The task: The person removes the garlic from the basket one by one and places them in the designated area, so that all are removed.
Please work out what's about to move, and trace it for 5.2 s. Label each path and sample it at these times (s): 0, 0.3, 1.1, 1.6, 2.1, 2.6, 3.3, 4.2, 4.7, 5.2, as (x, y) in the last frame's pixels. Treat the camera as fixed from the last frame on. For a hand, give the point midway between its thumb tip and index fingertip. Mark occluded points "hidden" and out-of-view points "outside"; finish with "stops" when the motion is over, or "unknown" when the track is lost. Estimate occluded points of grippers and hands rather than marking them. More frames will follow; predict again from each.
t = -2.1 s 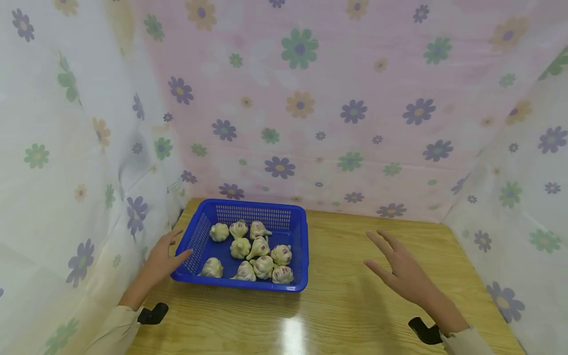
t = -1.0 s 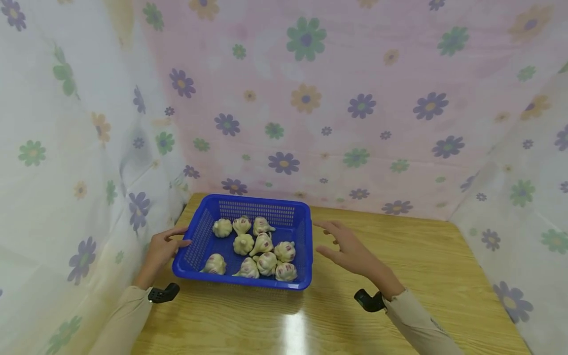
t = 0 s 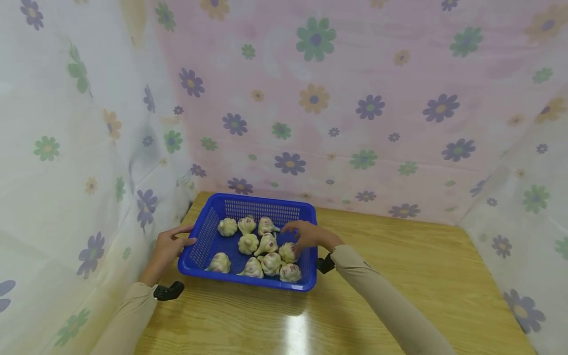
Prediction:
white garlic bulb with purple streaks: (288, 252) (288, 252) (285, 252) (285, 252) (287, 243) (292, 240) (304, 238) (320, 226) (327, 225) (331, 226)
right hand: (292, 246) (291, 249) (287, 254) (284, 254) (285, 245) (289, 241) (302, 238) (320, 224) (329, 222) (334, 223)

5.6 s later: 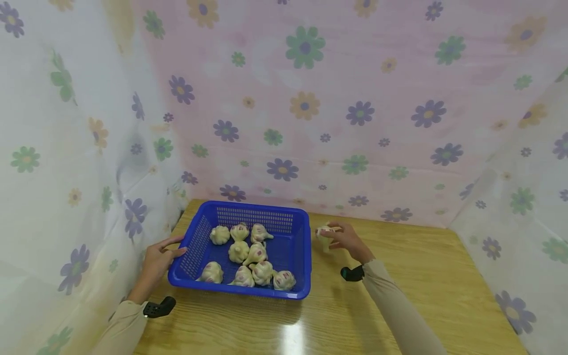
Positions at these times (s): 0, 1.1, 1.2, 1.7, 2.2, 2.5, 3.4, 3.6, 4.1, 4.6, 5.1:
right hand: (330, 229) (332, 233) (332, 233) (338, 227) (333, 214) (324, 210) (291, 210) (286, 211) (274, 216) (262, 224) (260, 235)

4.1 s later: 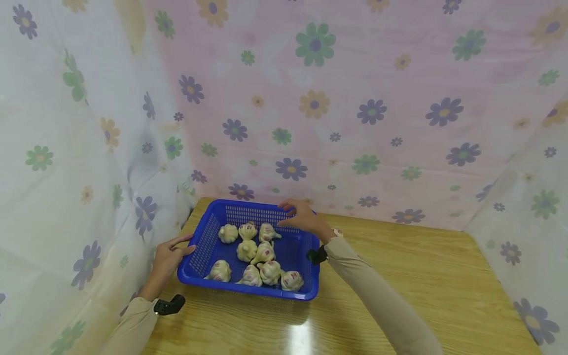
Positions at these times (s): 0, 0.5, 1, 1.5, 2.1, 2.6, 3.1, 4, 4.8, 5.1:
white garlic bulb with purple streaks: (267, 233) (267, 233) (264, 234) (263, 234) (268, 230) (270, 226) (278, 227) (289, 223) (305, 221) (312, 219)
right hand: (282, 216) (270, 224) (268, 235) (266, 237) (271, 229) (271, 227) (278, 227) (291, 222) (308, 219) (317, 218)

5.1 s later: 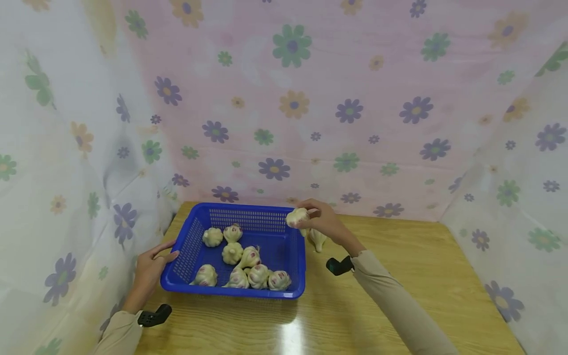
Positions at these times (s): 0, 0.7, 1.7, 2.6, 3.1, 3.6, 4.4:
white garlic bulb with purple streaks: (296, 218) (313, 219) (327, 227) (339, 236) (340, 239) stops
right hand: (301, 216) (317, 218) (332, 224) (345, 232) (347, 233) (349, 237) (352, 238)

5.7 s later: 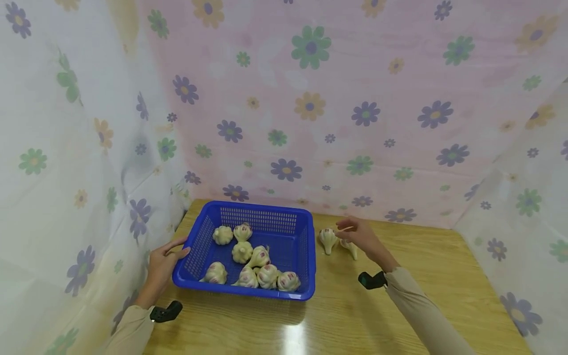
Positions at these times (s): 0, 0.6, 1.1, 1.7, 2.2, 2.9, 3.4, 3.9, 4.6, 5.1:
white garlic bulb with purple streaks: (260, 256) (260, 256) (260, 256) (260, 256) (260, 256) (260, 256) (266, 250) (275, 246) (283, 239) (291, 235)
right hand: (341, 230) (317, 230) (296, 234) (278, 239) (268, 246) (264, 253) (270, 247) (277, 241) (286, 234) (294, 231)

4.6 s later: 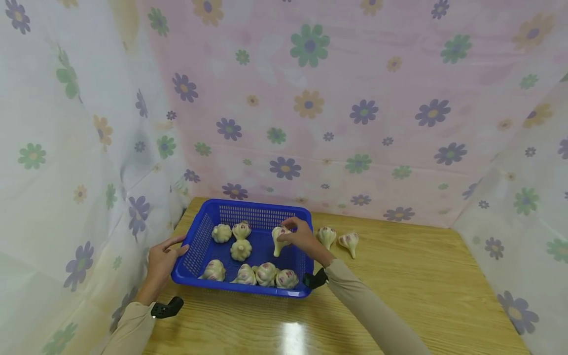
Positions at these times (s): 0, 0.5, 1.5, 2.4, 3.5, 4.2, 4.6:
white garlic bulb with purple streaks: (281, 237) (289, 232) (313, 235) (344, 235) (367, 239) stops
right hand: (284, 232) (292, 229) (315, 233) (346, 232) (370, 236) (370, 240) (376, 241)

